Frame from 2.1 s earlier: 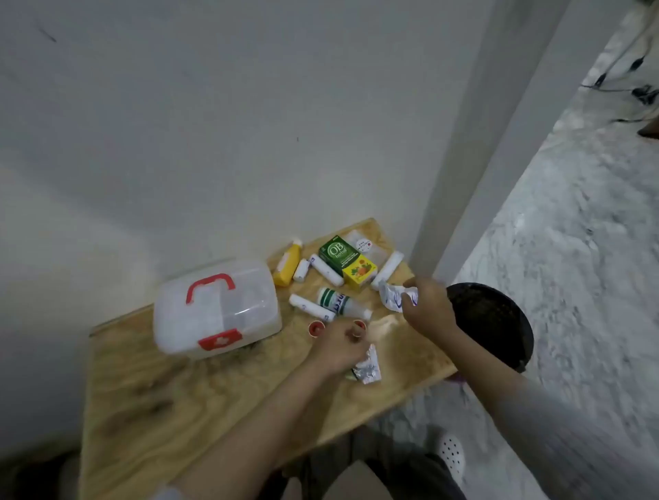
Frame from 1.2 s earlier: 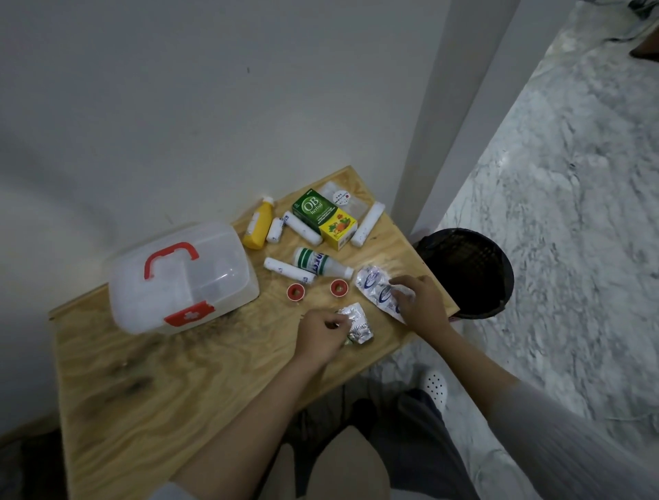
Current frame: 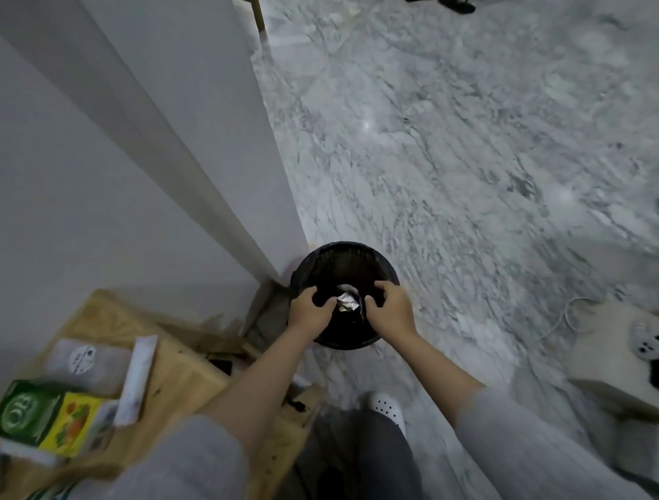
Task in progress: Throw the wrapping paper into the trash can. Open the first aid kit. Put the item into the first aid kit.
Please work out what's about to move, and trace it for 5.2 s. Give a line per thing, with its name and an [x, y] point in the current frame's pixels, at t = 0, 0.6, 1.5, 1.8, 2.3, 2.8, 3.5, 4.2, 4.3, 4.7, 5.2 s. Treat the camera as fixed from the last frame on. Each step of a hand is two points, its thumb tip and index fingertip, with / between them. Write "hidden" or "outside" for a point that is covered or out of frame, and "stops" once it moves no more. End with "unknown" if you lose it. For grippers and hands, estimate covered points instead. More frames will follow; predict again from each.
green and yellow medicine box: [54, 421] [54, 421] [54, 421] [54, 421] [54, 421] [54, 421] [54, 421] [54, 421] [54, 421] [54, 421] [44, 437]
left hand: [336, 297]/[316, 288] [149, 381]/[127, 352] outside outside outside outside outside outside outside outside outside
right hand: [367, 295]/[375, 282] [185, 356]/[195, 321] outside outside outside outside outside outside outside outside [60, 481]/[80, 420]

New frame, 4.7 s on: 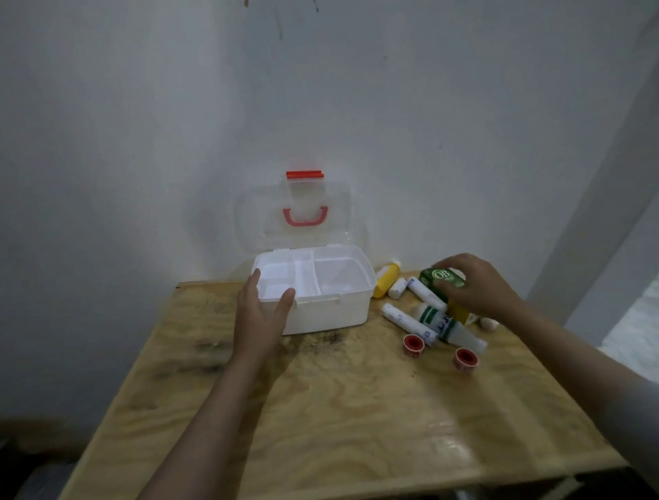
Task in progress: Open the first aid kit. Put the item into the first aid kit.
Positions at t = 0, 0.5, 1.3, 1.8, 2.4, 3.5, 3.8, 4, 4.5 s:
green and yellow medicine box: [451, 289] [457, 291] [357, 254] [323, 280] [327, 286] stops
clear plastic bottle with round label: [471, 284] [471, 284] [471, 284] [471, 284] [471, 284] [409, 237] [351, 258] [329, 263] [327, 272]
right hand: [437, 282]/[434, 270] [457, 312]/[473, 300] [376, 253]/[369, 236] [324, 288]/[323, 277] [394, 247]/[392, 239] [428, 242]/[432, 225] [359, 255]/[365, 240] [339, 269]/[347, 253] [333, 271]/[329, 255]

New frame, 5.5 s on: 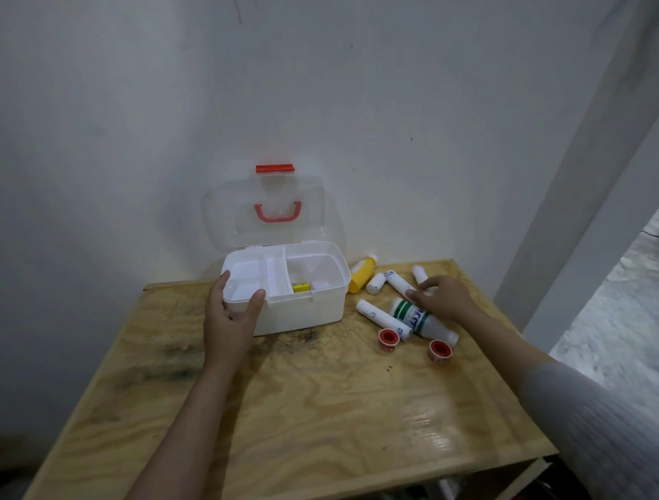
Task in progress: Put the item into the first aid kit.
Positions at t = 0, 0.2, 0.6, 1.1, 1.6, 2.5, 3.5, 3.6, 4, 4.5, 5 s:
long white bandage roll: [423, 279] [412, 274] [412, 254] [329, 245] [310, 265] [320, 251] stops
long white bandage roll with blue print: [402, 286] [400, 283] [404, 263] [336, 258] [323, 272] [331, 255] stops
alcohol bottle with green striped label: [423, 322] [423, 322] [423, 322] [423, 322] [423, 322] [423, 322] [406, 259] [386, 249] [333, 267] [327, 273] [327, 273]
right hand: [407, 291]/[419, 288] [397, 294]/[413, 286] [407, 275]/[414, 263] [356, 256]/[335, 236] [335, 270]/[312, 262] [411, 305]/[410, 296] [438, 261]/[436, 253] [416, 243]/[414, 236] [337, 240]/[332, 235] [342, 238]/[343, 238] [375, 255]/[378, 255]

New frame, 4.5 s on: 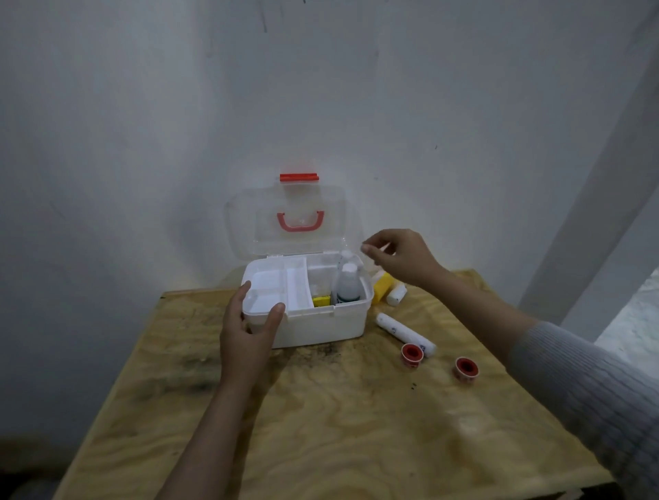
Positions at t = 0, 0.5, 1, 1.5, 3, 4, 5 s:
yellow bottle with white cap: [383, 287] [382, 284] [381, 287] [392, 252] [327, 295] stops
long white bandage roll with blue print: [405, 334] [405, 334] [405, 334] [405, 334] [405, 334] [358, 256] [294, 285]
right hand: [364, 248]/[364, 248] [395, 265]/[398, 264] [376, 266]/[376, 261] [397, 231]/[400, 227] [426, 319]/[423, 311] [389, 266]/[386, 258] [299, 284]/[303, 276]

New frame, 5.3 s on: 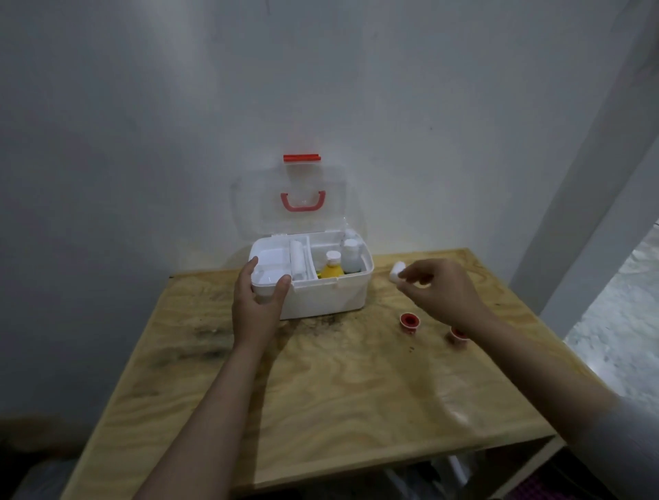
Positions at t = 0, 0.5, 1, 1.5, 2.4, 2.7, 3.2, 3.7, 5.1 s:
red and white tape roll: [410, 323] [410, 323] [410, 323] [401, 317] [267, 238] [271, 242] [276, 249] stops
red and white tape roll: [457, 336] [455, 332] [412, 334] [404, 334] [266, 253] [264, 256] stops
small white gauze roll: [397, 271] [397, 271] [397, 271] [397, 271] [397, 271] [397, 271] [397, 271] [392, 272] [269, 275]
right hand: [398, 284]/[398, 277] [448, 340]/[448, 326] [416, 324]/[402, 311] [403, 327]/[400, 319] [262, 247]/[275, 249] [265, 246]/[276, 252] [325, 217]/[329, 223] [390, 271]/[393, 263] [266, 254]/[267, 249]

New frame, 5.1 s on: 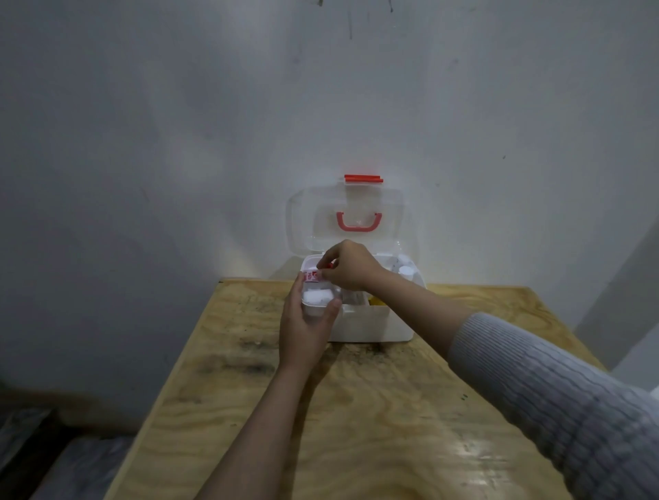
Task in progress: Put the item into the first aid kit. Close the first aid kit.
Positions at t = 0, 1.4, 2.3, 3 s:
left hand: [337, 297]/[305, 269] [339, 298]/[306, 271] [337, 280]/[334, 262] [336, 282]/[333, 262]
right hand: [317, 273]/[318, 268] [397, 193]/[406, 177] [385, 257]/[388, 245] [370, 313]/[368, 270]

